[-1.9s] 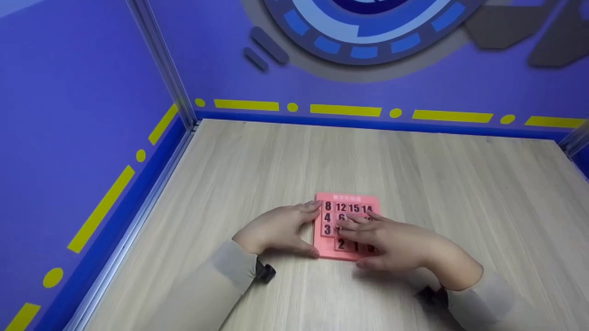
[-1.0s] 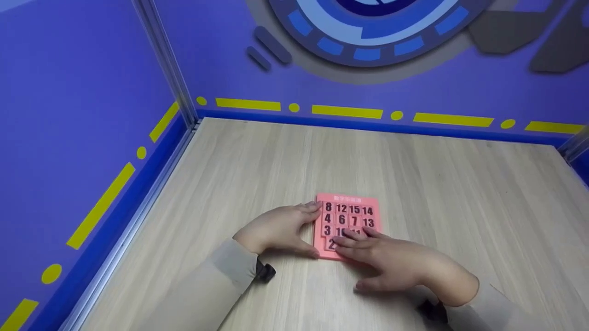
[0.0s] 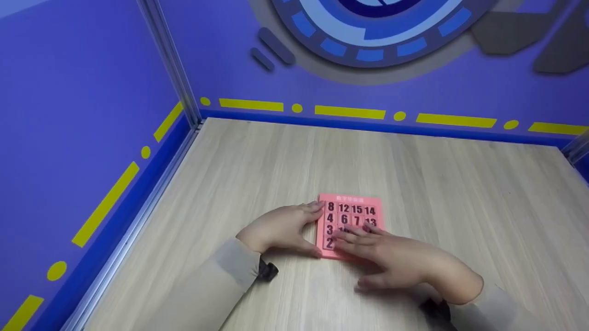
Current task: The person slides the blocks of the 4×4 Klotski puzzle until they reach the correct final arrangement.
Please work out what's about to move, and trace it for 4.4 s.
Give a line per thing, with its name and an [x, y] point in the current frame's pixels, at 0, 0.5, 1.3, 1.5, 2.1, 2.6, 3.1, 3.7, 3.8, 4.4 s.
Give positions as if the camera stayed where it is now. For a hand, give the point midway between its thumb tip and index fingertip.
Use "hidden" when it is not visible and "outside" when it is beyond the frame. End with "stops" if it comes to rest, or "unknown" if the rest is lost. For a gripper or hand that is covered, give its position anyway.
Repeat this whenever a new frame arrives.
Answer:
pink number 1 tile: [359, 247] [359, 247] [351, 246] [349, 245] stops
pink number 5 tile: [374, 249] [374, 249] [374, 249] [374, 249] [374, 249] [374, 249] [374, 249] [367, 248] [365, 247] [359, 247]
right hand: [349, 264] [369, 262] [366, 273] [364, 275] [363, 276] [386, 256] [388, 267] [382, 270] [381, 270] [375, 269]

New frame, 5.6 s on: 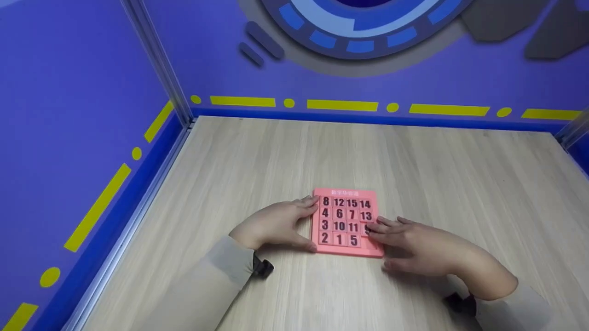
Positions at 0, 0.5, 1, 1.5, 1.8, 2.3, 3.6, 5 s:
pink number 13 tile: [366, 216] [366, 216] [366, 216] [366, 217] [366, 220] [367, 228] stops
right hand: [377, 252] [376, 260] [378, 230] [376, 236] [376, 239] [376, 244] [373, 228] [353, 222]

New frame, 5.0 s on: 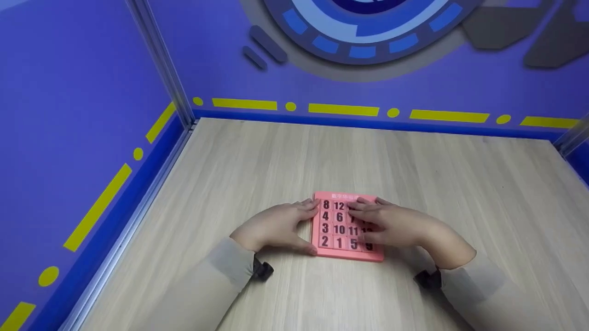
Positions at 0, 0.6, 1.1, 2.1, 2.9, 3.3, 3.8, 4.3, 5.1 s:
pink number 15 tile: [353, 207] [366, 208] hidden hidden hidden hidden hidden hidden hidden
pink number 12 tile: [339, 206] [339, 206] [339, 206] [339, 205] [351, 207] stops
pink number 8 tile: [326, 205] [326, 205] [326, 205] [326, 205] [326, 205] [326, 205] [333, 205] [340, 206] [339, 205]
right hand: [353, 226] [366, 227] [367, 220] [340, 221] [351, 220] [337, 214] [336, 221] [344, 220] [338, 233]

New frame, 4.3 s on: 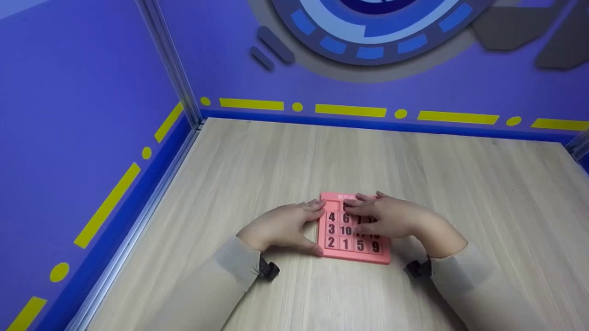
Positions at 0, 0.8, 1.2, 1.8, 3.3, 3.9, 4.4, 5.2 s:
pink number 4 tile: [332, 217] [331, 216] [332, 214] [332, 206] stops
pink number 3 tile: [331, 229] [331, 229] [331, 229] [331, 229] [332, 224] [332, 222] [332, 218] [331, 217]
right hand: [350, 222] [344, 234] [342, 232] [343, 223] [344, 240] [342, 245] [342, 239] [344, 231]

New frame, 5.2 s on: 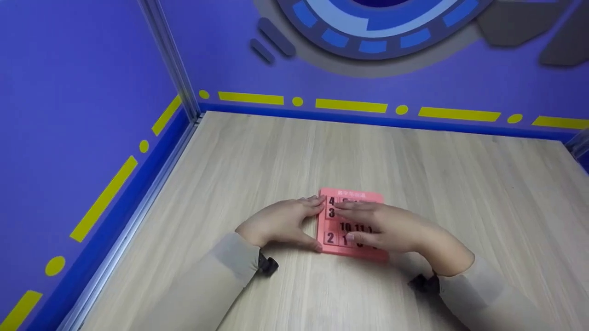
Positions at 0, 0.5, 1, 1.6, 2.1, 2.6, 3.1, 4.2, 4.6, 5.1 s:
pink number 2 tile: [330, 238] [330, 237] [330, 234] [332, 225] stops
pink number 1 tile: [345, 240] [345, 240] [345, 240] [345, 240] [345, 240] [345, 239] [338, 238] [331, 239] stops
pink number 5 tile: [360, 243] hidden hidden hidden hidden hidden hidden [360, 242] [356, 241] [346, 240]
right hand: [343, 227] [341, 266] [342, 262] [342, 253] [351, 256] [357, 259] [350, 262] [367, 261] [365, 262] [356, 262]

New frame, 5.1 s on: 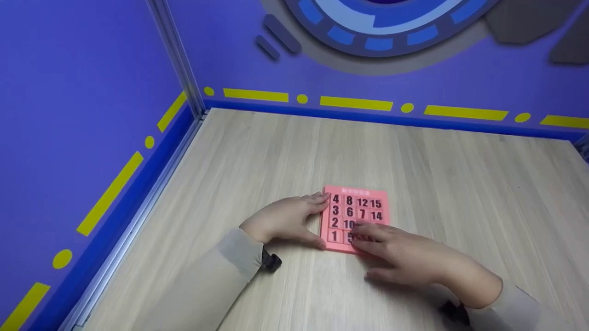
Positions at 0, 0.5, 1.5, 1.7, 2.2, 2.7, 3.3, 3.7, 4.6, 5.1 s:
pink number 13 tile: hidden hidden [378, 228] [378, 228] [378, 228] [378, 228] [378, 240] stops
right hand: [360, 260] [367, 258] [386, 264] [382, 264] [379, 257] [385, 250] [387, 259] [385, 255] [384, 240] [385, 247]

